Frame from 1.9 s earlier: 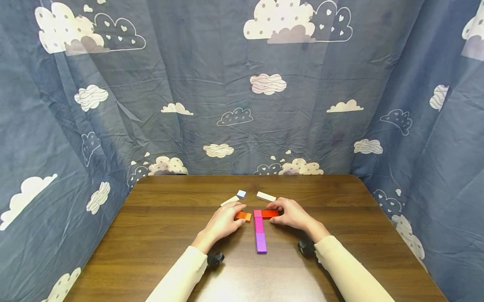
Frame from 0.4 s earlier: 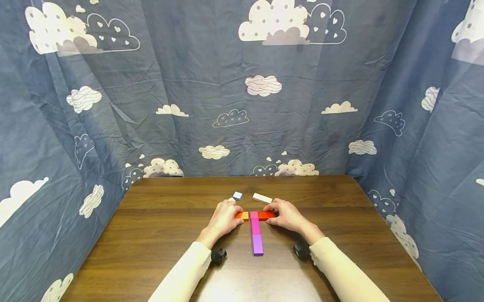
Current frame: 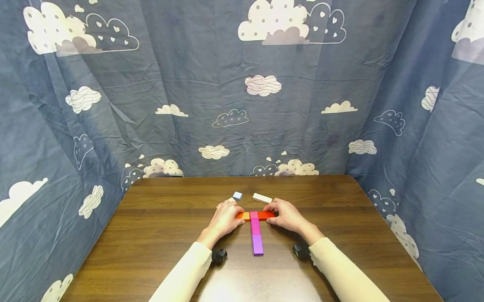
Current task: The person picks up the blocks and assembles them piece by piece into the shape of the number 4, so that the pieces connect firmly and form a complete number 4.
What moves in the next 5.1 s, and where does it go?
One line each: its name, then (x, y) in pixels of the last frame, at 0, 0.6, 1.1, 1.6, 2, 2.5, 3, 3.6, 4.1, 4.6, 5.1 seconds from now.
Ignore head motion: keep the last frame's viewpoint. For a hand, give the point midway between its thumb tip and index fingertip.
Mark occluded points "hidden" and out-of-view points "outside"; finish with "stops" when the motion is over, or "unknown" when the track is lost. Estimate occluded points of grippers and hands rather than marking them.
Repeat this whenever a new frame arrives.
left hand: (251, 216) (252, 216) (251, 216) (252, 216) (252, 216) (252, 215) (244, 213) (236, 217) stops

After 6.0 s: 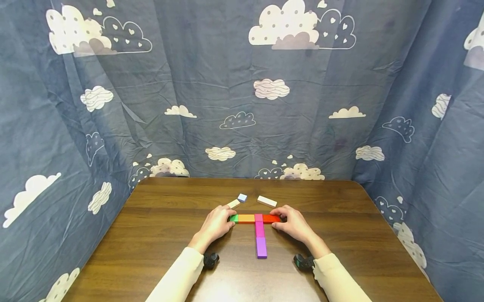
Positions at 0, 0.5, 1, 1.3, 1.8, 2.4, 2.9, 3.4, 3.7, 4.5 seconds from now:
left hand: (243, 218) (243, 218) (243, 218) (244, 218) (243, 212) (234, 204) (237, 207) (236, 207) (238, 206) (241, 203)

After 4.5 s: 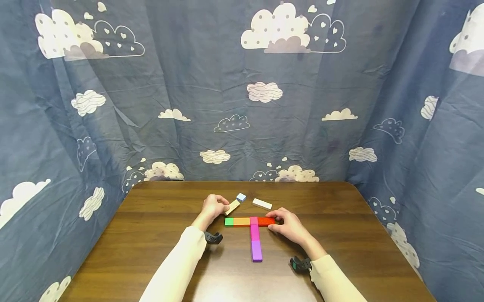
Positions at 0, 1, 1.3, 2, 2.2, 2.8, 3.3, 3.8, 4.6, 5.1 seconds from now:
left hand: (236, 205) (232, 209) (232, 209) (232, 209) (232, 209) (232, 209) (231, 208) (237, 219) stops
right hand: (274, 220) (274, 220) (274, 220) (274, 220) (274, 220) (274, 219) (275, 212) (265, 198) (250, 196) (247, 197)

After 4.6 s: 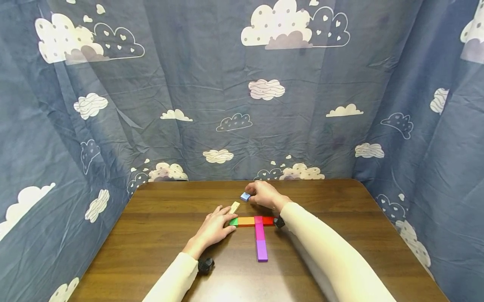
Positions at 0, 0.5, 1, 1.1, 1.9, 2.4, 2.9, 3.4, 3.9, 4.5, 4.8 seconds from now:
left hand: (244, 220) (243, 220) (243, 220) (243, 220) (241, 218) (239, 218) (239, 218) (239, 218) (239, 217) (247, 222) (257, 229)
right hand: (254, 195) (250, 196) (250, 197) (250, 197) (253, 199) (249, 199) (247, 200) (246, 200) (247, 198) (259, 195) (268, 199)

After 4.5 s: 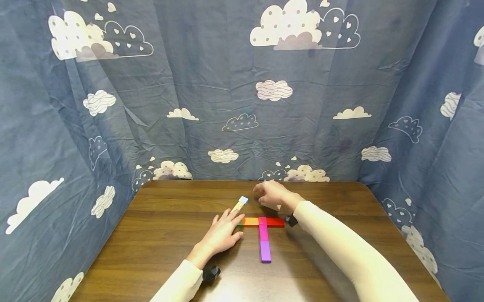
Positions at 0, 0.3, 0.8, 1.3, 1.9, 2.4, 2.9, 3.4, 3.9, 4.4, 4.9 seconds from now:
left hand: (251, 223) (261, 230) (260, 233) (258, 234) unknown
right hand: (264, 196) (272, 200) (278, 204) (277, 205) (274, 201) (273, 197) (270, 198) (268, 200) (268, 203) stops

